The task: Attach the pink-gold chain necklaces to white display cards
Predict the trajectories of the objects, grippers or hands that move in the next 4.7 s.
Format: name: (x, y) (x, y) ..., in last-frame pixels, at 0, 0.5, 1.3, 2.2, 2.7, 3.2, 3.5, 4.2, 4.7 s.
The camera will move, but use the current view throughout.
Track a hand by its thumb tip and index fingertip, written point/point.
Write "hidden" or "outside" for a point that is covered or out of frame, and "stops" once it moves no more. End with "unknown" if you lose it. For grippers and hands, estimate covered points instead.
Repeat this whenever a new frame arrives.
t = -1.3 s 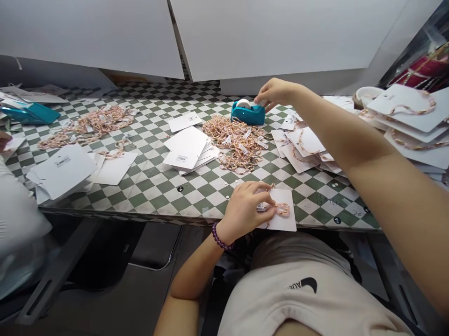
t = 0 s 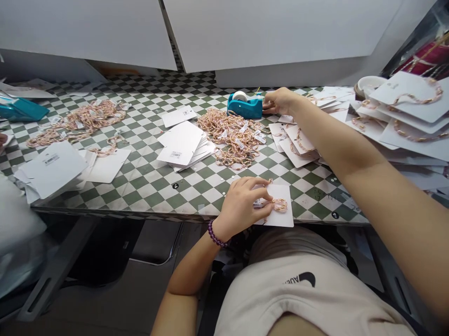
pink-gold chain necklace: (276, 204) (276, 204) (273, 203) (275, 204) (272, 205) stops

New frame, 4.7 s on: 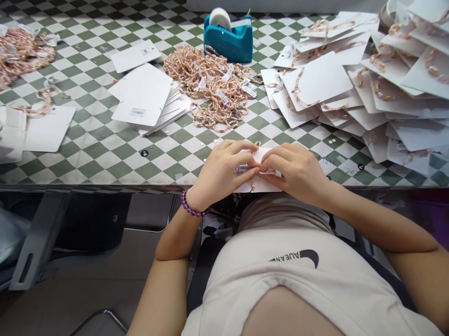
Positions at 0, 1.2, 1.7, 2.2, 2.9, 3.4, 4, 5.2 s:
left hand: (257, 168)/(254, 172) (256, 171)/(255, 171) (255, 171)/(255, 172) (254, 170)/(253, 172) (253, 170)/(254, 171) (254, 168)/(255, 149) (249, 161)/(255, 150) (254, 166)/(263, 161)
right hand: (262, 170)/(264, 170) (262, 170)/(262, 173) (262, 161)/(259, 160) (258, 163)/(257, 153) (260, 149)/(258, 146) (260, 171)/(255, 162) (266, 193)/(262, 171) (269, 183)/(261, 172)

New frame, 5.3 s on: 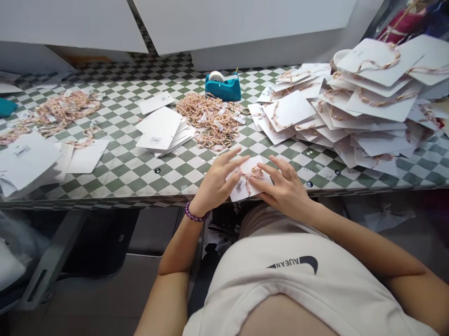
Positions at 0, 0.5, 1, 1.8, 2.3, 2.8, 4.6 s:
white display card: (249, 177) (255, 161) (251, 170) (263, 142) (286, 117) (314, 87) (314, 87)
pink-gold chain necklace: (253, 176) (254, 178) (250, 188) (262, 162) (284, 131) (313, 91) (313, 91)
white display card: hidden hidden hidden hidden (156, 127) (156, 127) (142, 139)
left hand: (239, 170)/(249, 162) (233, 172)/(242, 167) (236, 168)/(221, 184) (230, 170)/(238, 173) (243, 174)/(247, 174) unknown
right hand: (260, 190)/(251, 181) (272, 167)/(266, 164) (265, 173)/(264, 180) (281, 153)/(277, 149) unknown

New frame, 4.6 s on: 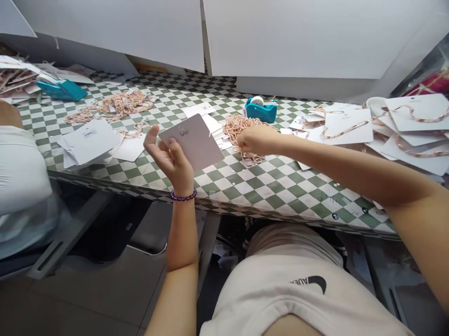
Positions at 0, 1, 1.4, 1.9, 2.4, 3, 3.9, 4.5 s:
white display card: (192, 143) (229, 155) (256, 187) (254, 178) (259, 181) (274, 144) (301, 164) (302, 171)
pink-gold chain necklace: (243, 152) (268, 64) (307, 166) (302, 169) (297, 133) (351, 156) (288, 174) (306, 160)
left hand: (170, 137)/(158, 127) (212, 136)/(209, 128) (304, 139)/(300, 158) (293, 139)/(278, 164) (276, 135)/(271, 154) (271, 132)/(267, 127) (302, 156)/(295, 147) (314, 164)/(293, 163)
right hand: (244, 148)/(245, 152) (317, 18)/(282, 42) (301, 131)/(273, 123) (306, 140)/(308, 147) (316, 116)/(330, 126) (405, 48)/(383, 71) (291, 98)/(290, 109) (284, 117)/(283, 126)

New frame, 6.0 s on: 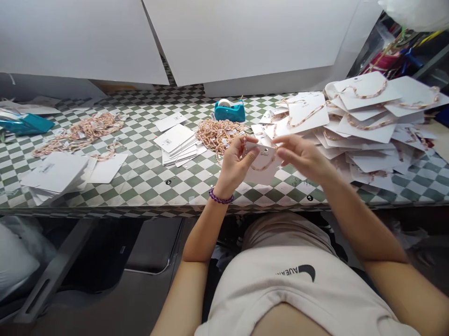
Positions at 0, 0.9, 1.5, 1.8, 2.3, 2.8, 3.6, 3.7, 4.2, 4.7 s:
white display card: (262, 163) (272, 159) (275, 163) (277, 164) (277, 160) (271, 149) stops
pink-gold chain necklace: (262, 168) (270, 171) (272, 174) (273, 177) (276, 174) (270, 170) (268, 166) stops
left hand: (262, 148)/(258, 144) (254, 148)/(259, 139) (253, 150)/(263, 151) (258, 152)/(268, 157) (270, 157)/(274, 157) (261, 151)/(260, 139) (259, 149)/(259, 136) stops
right hand: (274, 145)/(270, 141) (291, 162)/(290, 154) (295, 169)/(298, 157) (296, 171)/(302, 160) (296, 159)/(296, 150) (301, 151)/(296, 134) (293, 148)/(289, 146) (292, 150)/(290, 148) (293, 147)/(296, 145) (286, 151)/(284, 152)

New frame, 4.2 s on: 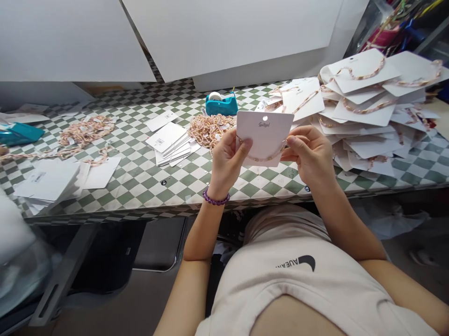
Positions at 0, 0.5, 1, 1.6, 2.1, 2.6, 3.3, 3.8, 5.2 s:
white display card: (263, 139) (262, 139) (271, 129) (323, 114) (303, 142) (261, 172) (247, 187) (253, 189) (249, 188)
pink-gold chain necklace: (264, 159) (262, 159) (268, 150) (291, 160) (294, 166) (261, 174) (248, 188) stops
left hand: (253, 141)/(252, 129) (251, 141)/(249, 129) (248, 144)/(269, 130) (251, 142)/(247, 129) (277, 148)/(284, 152) (254, 160)/(254, 156) (236, 182)/(233, 173) (250, 193)/(253, 175) (237, 193)/(234, 187)
right hand: (287, 137)/(290, 135) (279, 142)/(278, 143) (253, 170)/(292, 99) (300, 170)/(369, 53) (320, 166)/(280, 129) (279, 154)/(268, 151) (259, 196)/(258, 189) (260, 196)/(259, 191) (261, 192)/(259, 189)

